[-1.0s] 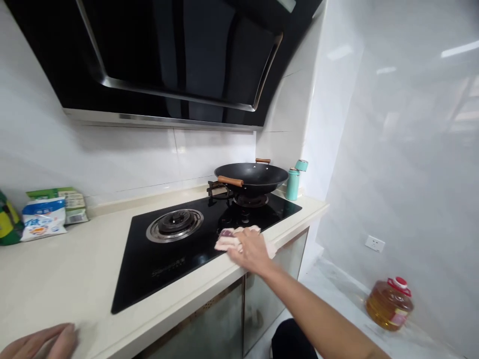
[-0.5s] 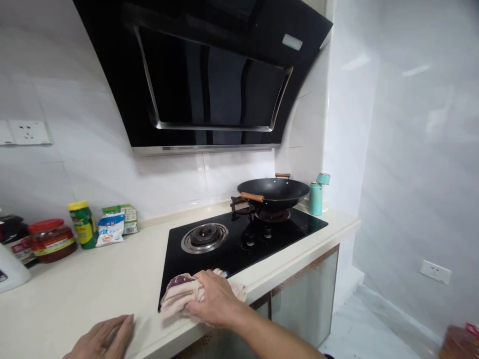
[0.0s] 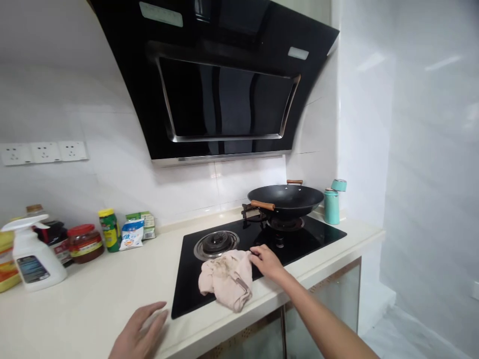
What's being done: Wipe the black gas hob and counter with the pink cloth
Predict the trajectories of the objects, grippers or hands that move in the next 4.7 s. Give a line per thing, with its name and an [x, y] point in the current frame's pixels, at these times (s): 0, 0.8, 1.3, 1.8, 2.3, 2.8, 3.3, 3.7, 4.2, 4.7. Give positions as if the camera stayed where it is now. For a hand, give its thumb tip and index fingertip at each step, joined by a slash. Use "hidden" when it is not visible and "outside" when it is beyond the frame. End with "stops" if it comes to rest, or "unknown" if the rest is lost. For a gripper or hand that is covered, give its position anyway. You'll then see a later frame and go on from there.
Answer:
pink cloth: [228, 278] [241, 279] [246, 250] [260, 237] [238, 230] [207, 230] [197, 247] [203, 268] [249, 291] outside
left hand: [164, 311]/[166, 307] [247, 276]/[244, 263] [252, 245]/[250, 235] [272, 241]/[268, 231] [247, 226]/[242, 222] [213, 225]/[208, 226] [200, 243]/[198, 239] [209, 262]/[207, 257] [265, 291]/[260, 276] outside/[169, 325]
right hand: [253, 257]/[250, 251] [315, 242]/[315, 242] [312, 243]/[314, 241] [313, 244]/[315, 242] [313, 245]/[316, 244] [315, 246]/[317, 246] [314, 245]/[317, 243] [313, 245]/[317, 244] [314, 245]/[317, 245] [297, 252]/[299, 250]

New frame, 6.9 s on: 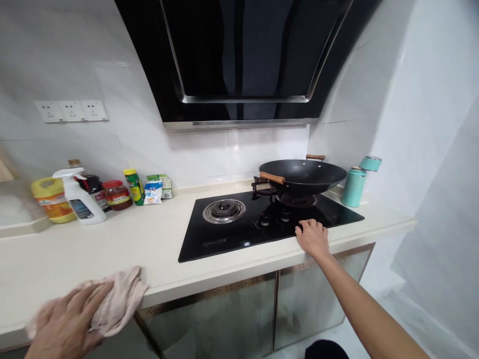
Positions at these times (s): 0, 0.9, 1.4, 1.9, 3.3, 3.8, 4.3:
pink cloth: [103, 304] [233, 219] [259, 212] [252, 225] [262, 243] [241, 249] [313, 232]
left hand: [99, 330]/[123, 294] [242, 202]/[238, 205] [262, 209]/[258, 204] [255, 228]/[255, 221] [192, 263]/[194, 246] [190, 260]/[192, 249] [194, 262]/[193, 249]
right hand: [299, 228]/[301, 224] [297, 226]/[298, 223] [298, 226]/[299, 223] [298, 227]/[300, 223] [254, 238]/[258, 227] [239, 249]/[238, 238] [310, 220]/[310, 217]

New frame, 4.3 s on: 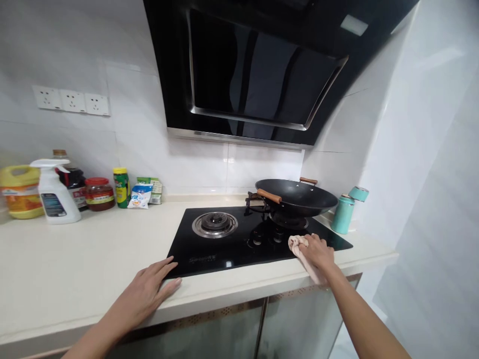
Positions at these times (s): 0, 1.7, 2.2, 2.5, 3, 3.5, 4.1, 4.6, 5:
pink cloth: [305, 255] [282, 229] [284, 227] [274, 226] [254, 223] [231, 244] [215, 257] [229, 267] [317, 255]
left hand: [178, 280]/[178, 264] [179, 283]/[179, 266] [178, 285]/[179, 267] [177, 284]/[179, 266] [178, 281]/[179, 265] [177, 281]/[178, 266] [176, 277]/[178, 263] [169, 274]/[175, 266] [170, 277]/[174, 264]
right hand: [303, 243]/[303, 239] [269, 239]/[267, 240] [257, 225]/[260, 222] unknown

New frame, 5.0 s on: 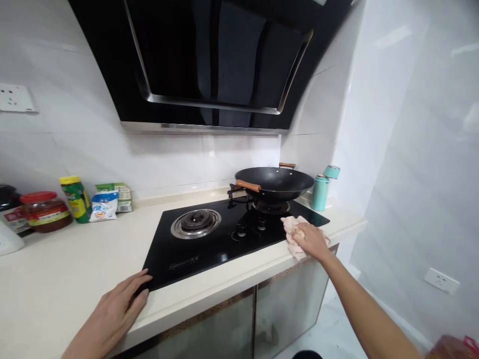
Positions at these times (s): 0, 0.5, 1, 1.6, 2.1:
pink cloth: [299, 237] [326, 231] [263, 263] [200, 265] [236, 263]
right hand: [294, 235]/[293, 230] [320, 225]/[323, 224] [249, 264]/[254, 260] [204, 248]/[199, 252] [266, 239]/[262, 235]

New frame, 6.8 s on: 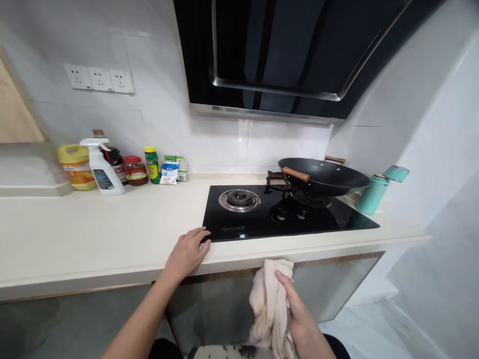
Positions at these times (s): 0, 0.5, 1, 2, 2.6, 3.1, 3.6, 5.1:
pink cloth: [272, 307] [273, 220] [255, 230] [267, 246] [241, 216] [249, 224] [256, 214] [227, 187]
left hand: [207, 239]/[209, 233] [206, 240]/[209, 233] [206, 240]/[209, 234] [197, 228]/[197, 230] [199, 231]/[200, 231] [238, 226]/[233, 215] [262, 219]/[266, 212] [230, 188]/[225, 183]
right hand: [274, 268]/[264, 277] [264, 229]/[268, 211] [249, 228]/[250, 217] [260, 248]/[264, 244] [235, 225]/[238, 213] [310, 215]/[306, 218] [330, 221]/[329, 221] unknown

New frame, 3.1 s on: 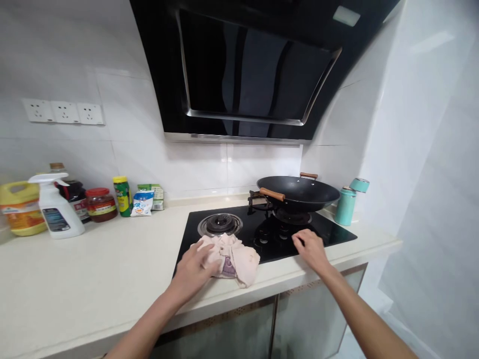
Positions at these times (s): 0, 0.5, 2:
pink cloth: [231, 258] [240, 244] [210, 215]
left hand: [218, 263]/[214, 249] [246, 249]/[251, 240] [214, 216]/[209, 210]
right hand: [294, 239]/[291, 242] [316, 241]/[315, 241] unknown

